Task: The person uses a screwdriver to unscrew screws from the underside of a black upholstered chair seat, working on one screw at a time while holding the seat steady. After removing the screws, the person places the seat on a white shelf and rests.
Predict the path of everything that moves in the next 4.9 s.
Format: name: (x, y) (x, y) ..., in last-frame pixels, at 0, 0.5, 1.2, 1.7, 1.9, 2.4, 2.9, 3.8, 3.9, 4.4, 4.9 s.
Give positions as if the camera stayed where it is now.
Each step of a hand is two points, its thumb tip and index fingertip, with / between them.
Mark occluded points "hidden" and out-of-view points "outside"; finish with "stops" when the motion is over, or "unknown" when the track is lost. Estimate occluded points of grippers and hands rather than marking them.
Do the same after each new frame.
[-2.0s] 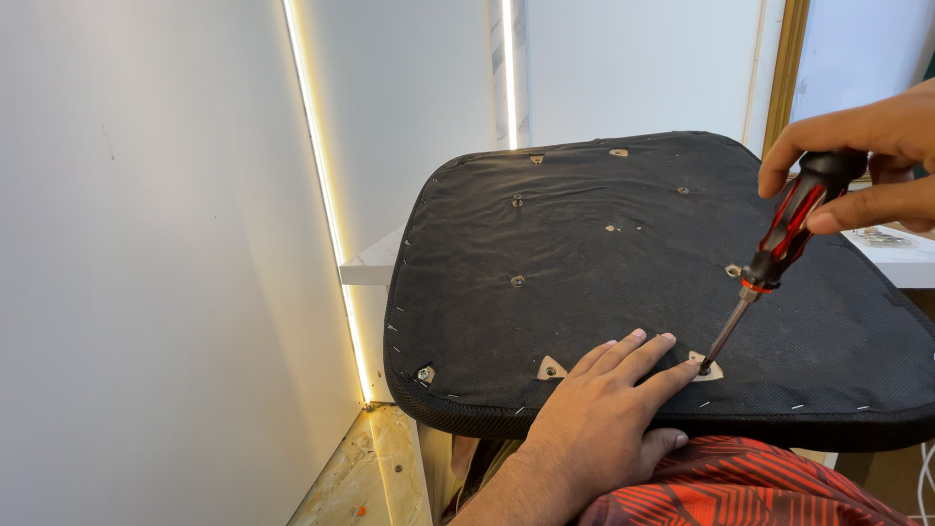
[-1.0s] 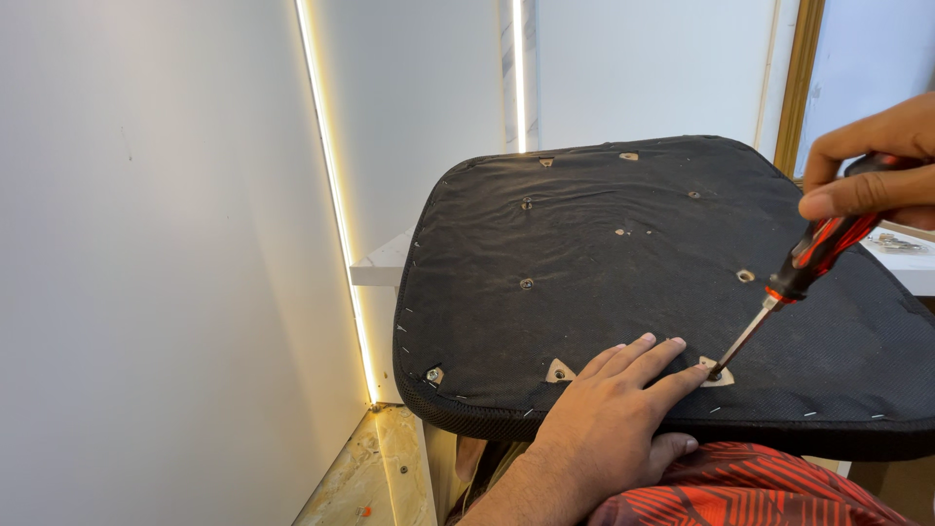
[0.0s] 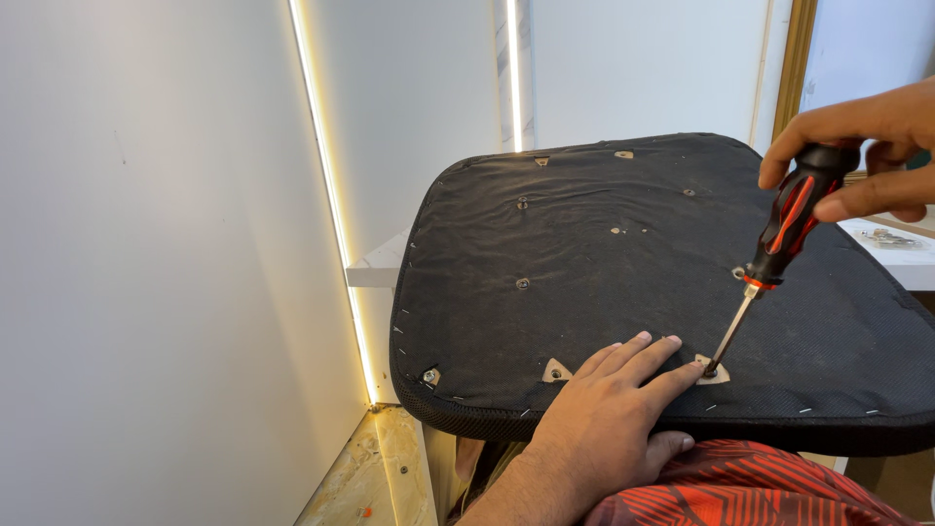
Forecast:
red and black screwdriver: (770, 262) (781, 262) (771, 262) (795, 267) (777, 262) (773, 258) (788, 261) (786, 261) (774, 259) (783, 259) (782, 260)

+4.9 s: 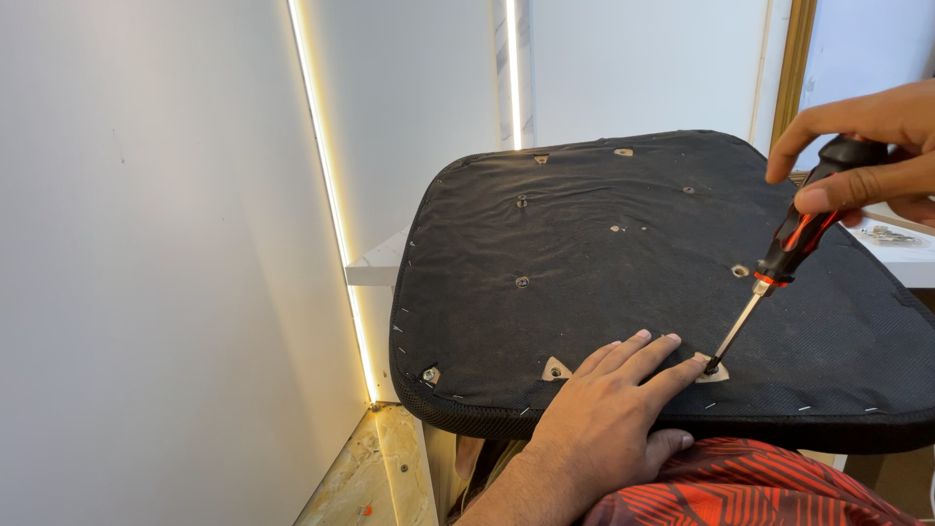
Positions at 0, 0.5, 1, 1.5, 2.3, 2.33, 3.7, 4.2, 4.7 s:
right hand: (808, 197)/(795, 170) (797, 199)/(785, 178) (812, 204)/(815, 182) (817, 202)/(804, 172) (803, 203)/(787, 172) (806, 202)/(790, 172) (816, 198)/(815, 183) (810, 203)/(785, 164) (800, 204)/(783, 178)

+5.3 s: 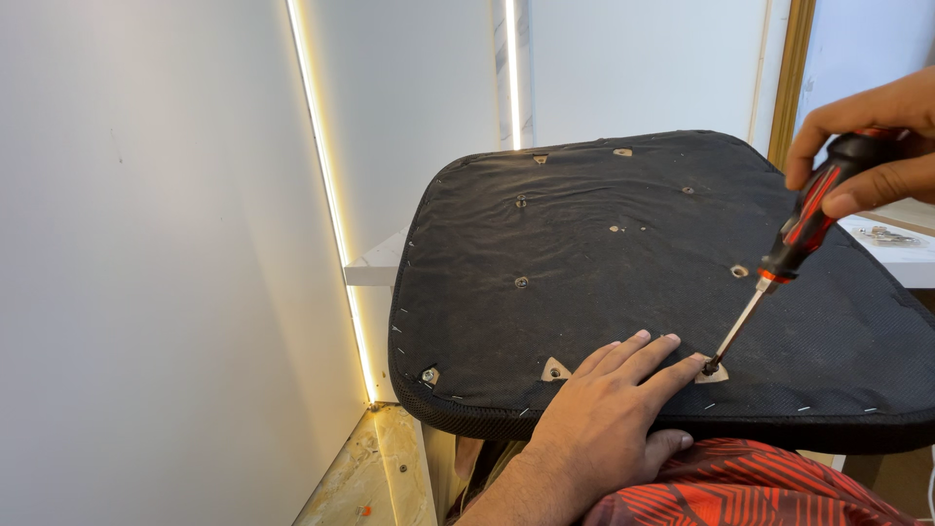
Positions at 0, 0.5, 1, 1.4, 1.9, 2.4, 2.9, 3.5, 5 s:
right hand: (802, 208)/(788, 173) (815, 202)/(813, 176) (813, 208)/(804, 173) (808, 199)/(809, 174) (812, 202)/(801, 168) (811, 207)/(812, 181) (815, 197)/(810, 168) (814, 196)/(805, 167) (821, 202)/(800, 163)

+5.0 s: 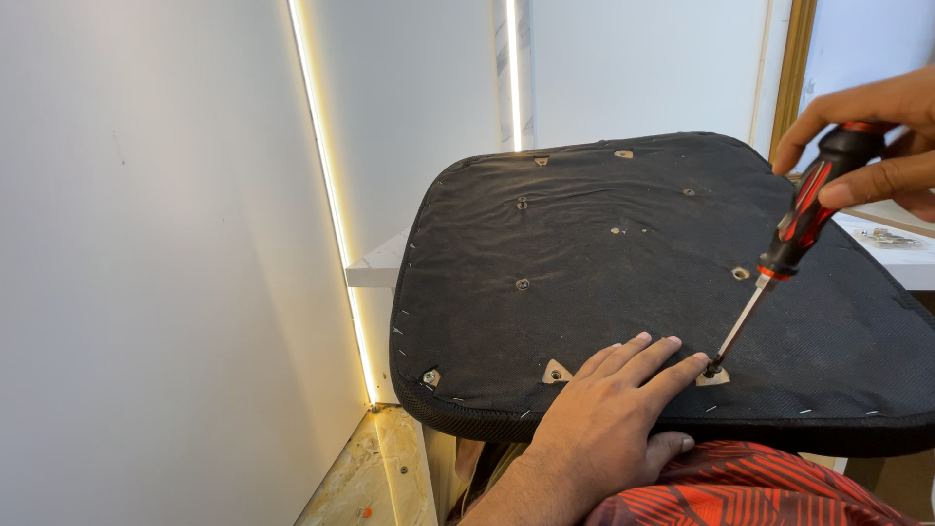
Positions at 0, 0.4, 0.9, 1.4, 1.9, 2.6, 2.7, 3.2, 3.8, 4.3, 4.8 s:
right hand: (821, 202)/(800, 163) (823, 195)/(817, 172) (821, 198)/(804, 162) (834, 208)/(790, 170) (817, 195)/(813, 171) stops

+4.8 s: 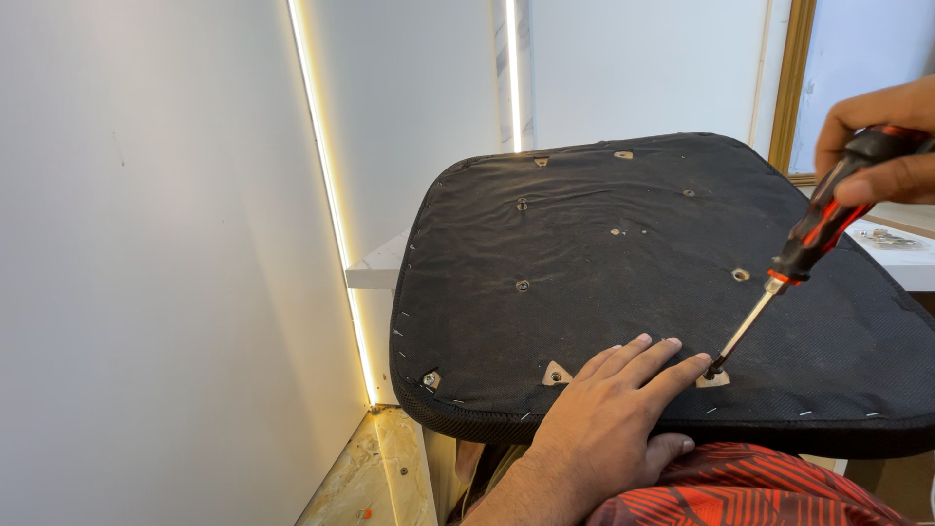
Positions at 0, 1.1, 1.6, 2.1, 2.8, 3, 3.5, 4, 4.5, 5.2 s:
red and black screwdriver: (799, 254) (804, 255) (805, 252) (803, 251) (813, 258) (803, 247) (775, 248) (769, 250) (773, 251) (794, 246)
right hand: (817, 195)/(813, 167) (847, 213)/(815, 167) (840, 196)/(835, 169) (834, 188)/(842, 166) (850, 211)/(829, 171) (836, 199)/(813, 156) (798, 211)/(784, 162) (759, 178)/(743, 167) (757, 204)/(763, 183) (781, 222)/(776, 215)

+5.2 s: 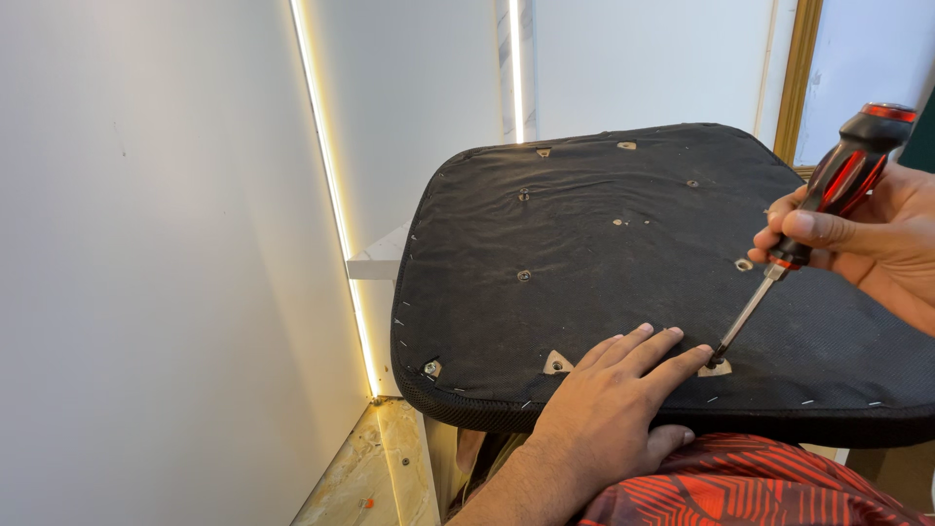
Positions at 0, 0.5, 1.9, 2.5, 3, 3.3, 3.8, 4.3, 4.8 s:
red and black screwdriver: (799, 241) (804, 245) (792, 241) (802, 241) (800, 247) (789, 247) (817, 249) (793, 246) (809, 248)
right hand: (787, 217)/(782, 210) (787, 226)/(788, 212) (814, 225)/(785, 194) (807, 217)/(800, 185) (800, 243)/(795, 227) (805, 236)/(787, 212) (808, 231)/(815, 223) (813, 230)/(789, 203) (816, 228)/(811, 218)

